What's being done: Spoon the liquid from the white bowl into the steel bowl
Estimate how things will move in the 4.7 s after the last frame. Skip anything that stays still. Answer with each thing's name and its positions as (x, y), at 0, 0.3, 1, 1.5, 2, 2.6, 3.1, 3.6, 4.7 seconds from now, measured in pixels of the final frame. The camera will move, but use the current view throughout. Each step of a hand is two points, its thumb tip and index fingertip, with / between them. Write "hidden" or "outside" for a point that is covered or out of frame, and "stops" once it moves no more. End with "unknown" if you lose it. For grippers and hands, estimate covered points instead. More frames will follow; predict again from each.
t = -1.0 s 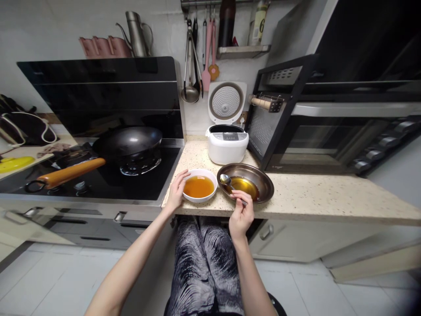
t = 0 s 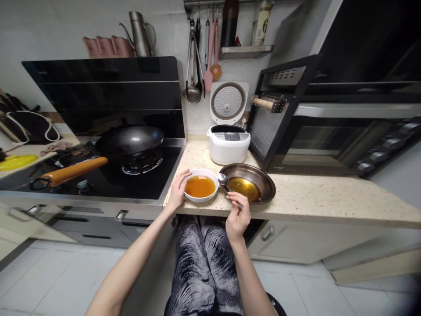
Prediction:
metal spoon: (228, 188) (219, 188) (211, 192) (212, 191) (217, 191) (221, 188) (238, 186) (244, 187) (217, 190)
right hand: (236, 202)/(230, 199) (228, 202)/(222, 201) (217, 197)/(211, 197) (222, 198)/(215, 200) (226, 199)/(221, 200) (232, 196)/(226, 196) (247, 195)/(240, 195) (245, 200)/(238, 195) (225, 199)/(218, 198)

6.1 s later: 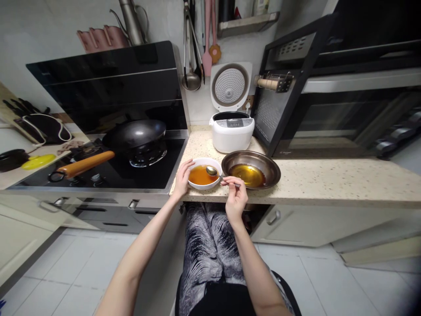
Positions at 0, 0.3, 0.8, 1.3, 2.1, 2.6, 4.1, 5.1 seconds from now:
metal spoon: (219, 176) (224, 174) (242, 173) (242, 174) (220, 177) (215, 179) (237, 174) (238, 175)
right hand: (232, 182)/(227, 184) (239, 182)/(233, 182) (254, 182)/(249, 182) (247, 185)/(241, 181) (228, 188)/(222, 187) (220, 184)/(215, 184) (248, 183)/(243, 183) (241, 186)/(235, 182)

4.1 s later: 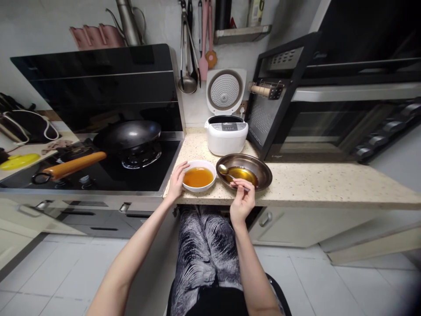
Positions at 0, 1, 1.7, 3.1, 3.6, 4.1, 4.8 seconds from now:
metal spoon: (231, 176) (232, 177) (208, 181) (211, 180) (224, 177) (232, 177) (231, 177)
right hand: (242, 185)/(236, 186) (235, 188)/(229, 185) (214, 187)/(208, 187) (225, 185)/(219, 186) (239, 184)/(234, 184) (239, 186)/(233, 185) (233, 189)/(227, 185)

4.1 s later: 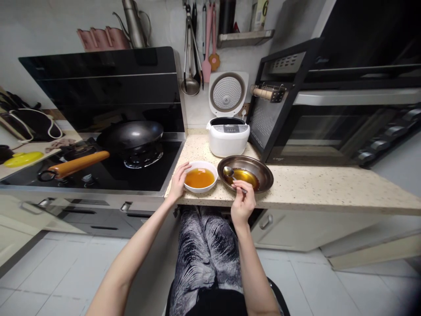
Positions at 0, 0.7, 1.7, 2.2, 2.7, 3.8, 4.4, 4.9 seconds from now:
metal spoon: (234, 178) (232, 178) (211, 181) (209, 181) (216, 180) (235, 177) (215, 179) (208, 182)
right hand: (240, 188)/(235, 186) (234, 190)/(228, 186) (216, 189)/(210, 188) (219, 188)/(214, 189) (226, 189)/(221, 189) (237, 191)/(230, 185) (222, 192)/(217, 191) (213, 189)/(208, 189)

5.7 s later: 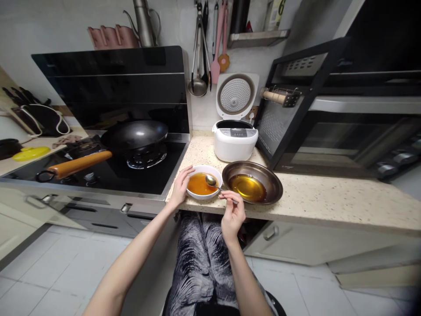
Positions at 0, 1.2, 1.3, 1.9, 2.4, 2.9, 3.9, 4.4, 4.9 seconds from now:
metal spoon: (218, 188) (236, 184) (236, 184) (219, 187) (213, 188) (214, 188) (239, 187) stops
right hand: (230, 198)/(224, 198) (238, 200)/(231, 194) (238, 200)/(230, 194) (225, 200)/(218, 198) (218, 197)/(213, 196) (224, 196)/(218, 198) (245, 198)/(239, 196) (239, 199)/(233, 194) (241, 202)/(235, 199)

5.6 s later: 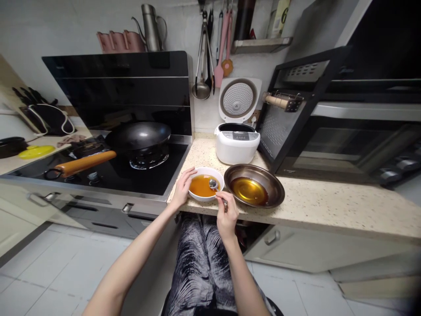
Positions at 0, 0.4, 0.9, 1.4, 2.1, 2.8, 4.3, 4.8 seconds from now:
metal spoon: (217, 191) (216, 191) (217, 191) (223, 190) (239, 189) (240, 190) (218, 191) (226, 189)
right hand: (220, 198)/(216, 196) (219, 197)/(215, 194) (223, 199)/(219, 199) (231, 200)/(226, 199) (242, 200)/(239, 196) (241, 202)/(237, 197) (227, 199)/(222, 199) (237, 200)/(232, 199)

